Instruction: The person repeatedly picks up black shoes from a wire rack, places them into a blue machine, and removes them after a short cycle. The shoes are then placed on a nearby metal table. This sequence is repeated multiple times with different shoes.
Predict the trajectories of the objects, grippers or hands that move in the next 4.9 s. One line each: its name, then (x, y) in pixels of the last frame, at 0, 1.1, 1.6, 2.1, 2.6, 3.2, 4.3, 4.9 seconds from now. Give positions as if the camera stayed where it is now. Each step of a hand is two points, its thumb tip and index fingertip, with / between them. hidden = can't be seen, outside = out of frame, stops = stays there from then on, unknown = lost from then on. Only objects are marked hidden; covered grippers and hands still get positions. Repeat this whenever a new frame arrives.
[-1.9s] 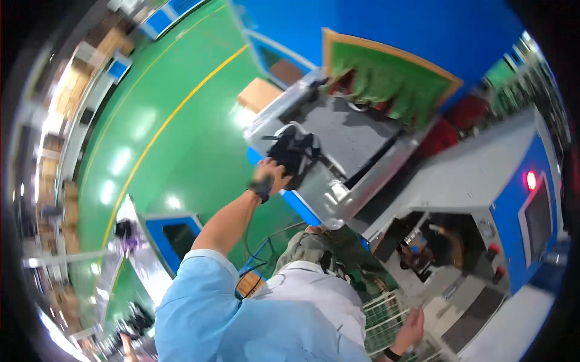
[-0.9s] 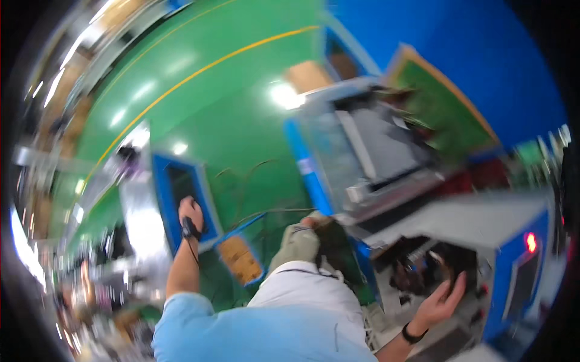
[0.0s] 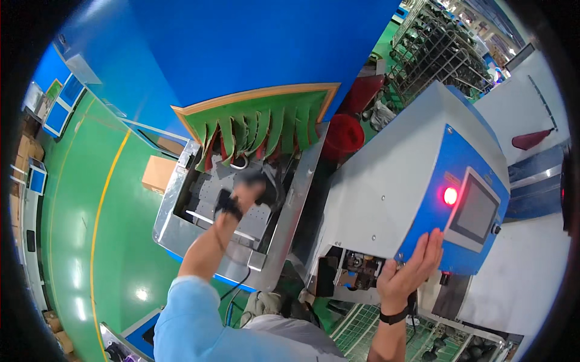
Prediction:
black sneaker with white stripes: (260, 188) (359, 326) (377, 326) (386, 331) (381, 290) (382, 292) (354, 360) outside
left hand: (263, 189)/(258, 190) (339, 335)/(320, 291) (356, 322)/(343, 319) (341, 304)/(343, 310) (334, 315)/(326, 313) (342, 302)/(335, 303) (344, 353)/(349, 337) (369, 355)/(368, 344)
right hand: (389, 255)/(427, 234) (376, 330)/(378, 288) (363, 332)/(394, 307) (394, 320)/(392, 301) (370, 281)/(397, 259) (371, 285)/(400, 274) outside outside

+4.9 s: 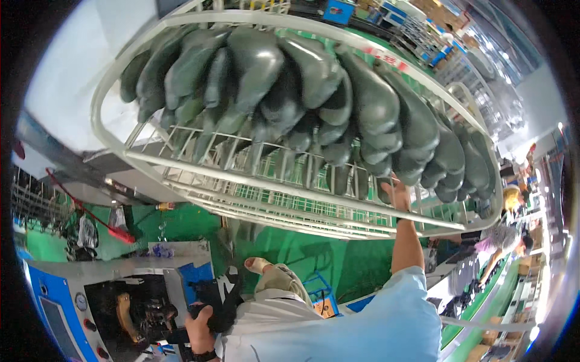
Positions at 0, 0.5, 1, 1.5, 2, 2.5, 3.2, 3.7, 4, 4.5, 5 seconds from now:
black sneaker with white stripes: (217, 303) outside outside outside outside outside outside outside outside outside hidden
black sneaker with white stripes: outside outside outside outside outside (170, 349) (150, 320) (145, 317) (151, 324) (197, 360) (210, 332)
dark green shoe last: hidden hidden hidden hidden hidden hidden hidden hidden hidden (158, 327) (354, 197)
left hand: (208, 307)/(201, 304) outside outside outside outside (189, 356)/(194, 355) (183, 332)/(186, 331) (176, 340)/(182, 335) (173, 334)/(176, 325) (196, 351)/(199, 342) (196, 329)/(188, 322)
right hand: (385, 185)/(389, 178) (205, 246)/(199, 239) outside outside/(95, 360) outside (166, 334)/(171, 340) (155, 317)/(127, 307) (146, 313)/(122, 304) (166, 324)/(142, 315) (158, 337)/(154, 323) (344, 219)/(360, 201)

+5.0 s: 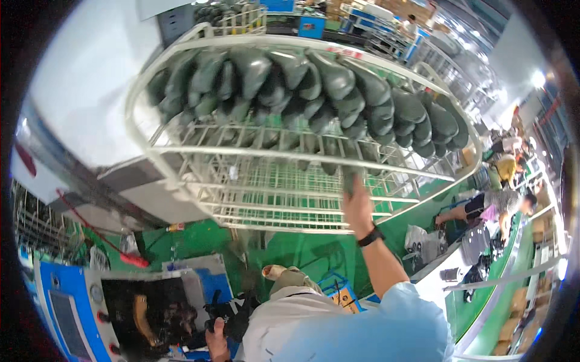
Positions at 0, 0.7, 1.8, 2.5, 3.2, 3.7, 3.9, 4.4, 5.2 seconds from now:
black sneaker with white stripes: (233, 319) (233, 323) outside hidden hidden hidden hidden hidden hidden
black sneaker with white stripes: outside outside outside outside outside outside (177, 346) (161, 319) (156, 322)
left hand: (219, 318)/(210, 318) (233, 338)/(234, 335) outside outside outside (186, 359)/(189, 355) (206, 339)/(208, 339) (206, 340)/(207, 339) (208, 352)/(213, 349)
right hand: (345, 193)/(356, 175) (385, 159)/(389, 151) (212, 338)/(205, 338) outside/(98, 358) outside outside/(145, 348) (195, 337)/(156, 327) (166, 314)/(144, 294) (176, 316)/(148, 306)

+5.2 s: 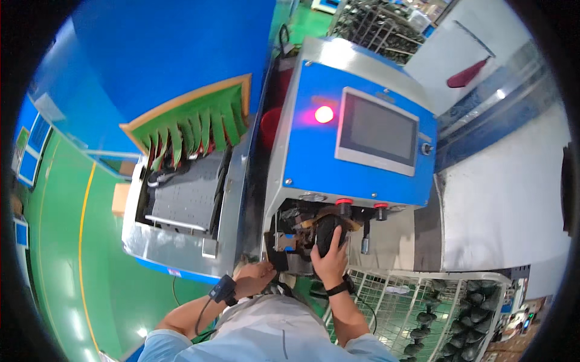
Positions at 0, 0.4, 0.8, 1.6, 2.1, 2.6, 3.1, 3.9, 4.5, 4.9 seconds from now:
black sneaker with white stripes: (329, 237) (307, 296) (262, 290) (343, 339) (340, 337) (246, 281) (165, 245) stops
dark green shoe last: hidden (317, 252) (308, 248) outside hidden hidden hidden hidden hidden hidden
black sneaker with white stripes: (167, 176) (167, 176) (167, 176) (167, 176) (167, 176) (167, 176) (167, 176) (271, 256) (338, 266) (338, 253)
left hand: (275, 273)/(271, 273) (301, 274)/(306, 288) (260, 275)/(262, 274) (348, 335)/(349, 328) (350, 330)/(346, 327) (227, 287)/(225, 279) (164, 199)/(161, 194) (246, 272)/(238, 235) (298, 288)/(295, 290) (296, 266)/(297, 271)
right hand: (316, 247)/(340, 226) (304, 315)/(309, 292) (301, 259)/(322, 243) outside outside (364, 319)/(372, 307) (288, 184)/(315, 161) (266, 256)/(279, 215) (342, 257)/(354, 235) (328, 244)/(348, 219)

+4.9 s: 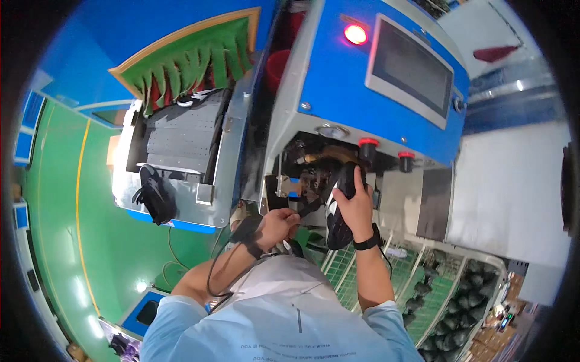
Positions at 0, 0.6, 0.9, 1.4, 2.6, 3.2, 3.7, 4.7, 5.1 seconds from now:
black sneaker with white stripes: (156, 195) (156, 195) (156, 195) (156, 195) (156, 195) (156, 195) (156, 195) (154, 299) outside
black sneaker with white stripes: (342, 205) (326, 246) (338, 246) (348, 209) (309, 257) (261, 217) (264, 225) (175, 277) outside
dark green shoe last: hidden hidden hidden hidden (328, 202) (389, 258) hidden hidden hidden
left hand: (297, 215)/(298, 222) (314, 238)/(308, 239) (320, 278)/(311, 262) (317, 221)/(314, 217) (306, 228)/(306, 256) (286, 221)/(280, 220) (290, 239)/(285, 238) (174, 310)/(170, 309) outside
right hand: (334, 193)/(358, 167) (330, 244)/(326, 226) (348, 242)/(347, 222) (341, 208)/(367, 177) (308, 273)/(322, 251) (394, 269)/(388, 256) (434, 269)/(432, 270) (291, 205)/(288, 198) (274, 213)/(275, 203)

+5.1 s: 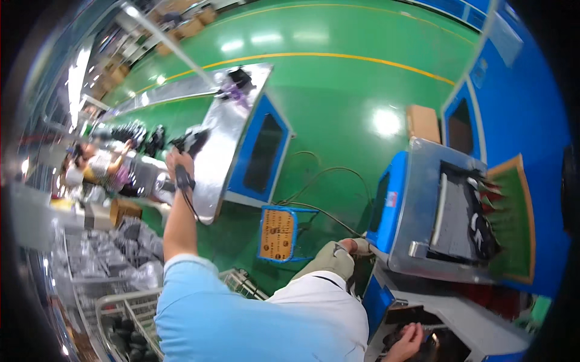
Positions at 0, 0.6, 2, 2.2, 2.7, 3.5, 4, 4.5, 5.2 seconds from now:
black sneaker with white stripes: (481, 235) (485, 231) outside outside outside (378, 358) (380, 322) (394, 264) (421, 193)
dark green shoe last: hidden hidden hidden hidden hidden (411, 357) outside hidden hidden
left hand: (183, 153)/(177, 151) (474, 224)/(485, 219) (403, 330)/(392, 338) (394, 348)/(382, 340) (379, 325)/(375, 320) (405, 345)/(376, 350) (402, 323)/(391, 321) (411, 257)/(412, 252) (447, 188)/(449, 181)
right hand: (415, 327)/(418, 324) (477, 354)/(492, 361) outside outside (415, 356)/outside (364, 353)/outside outside outside outside

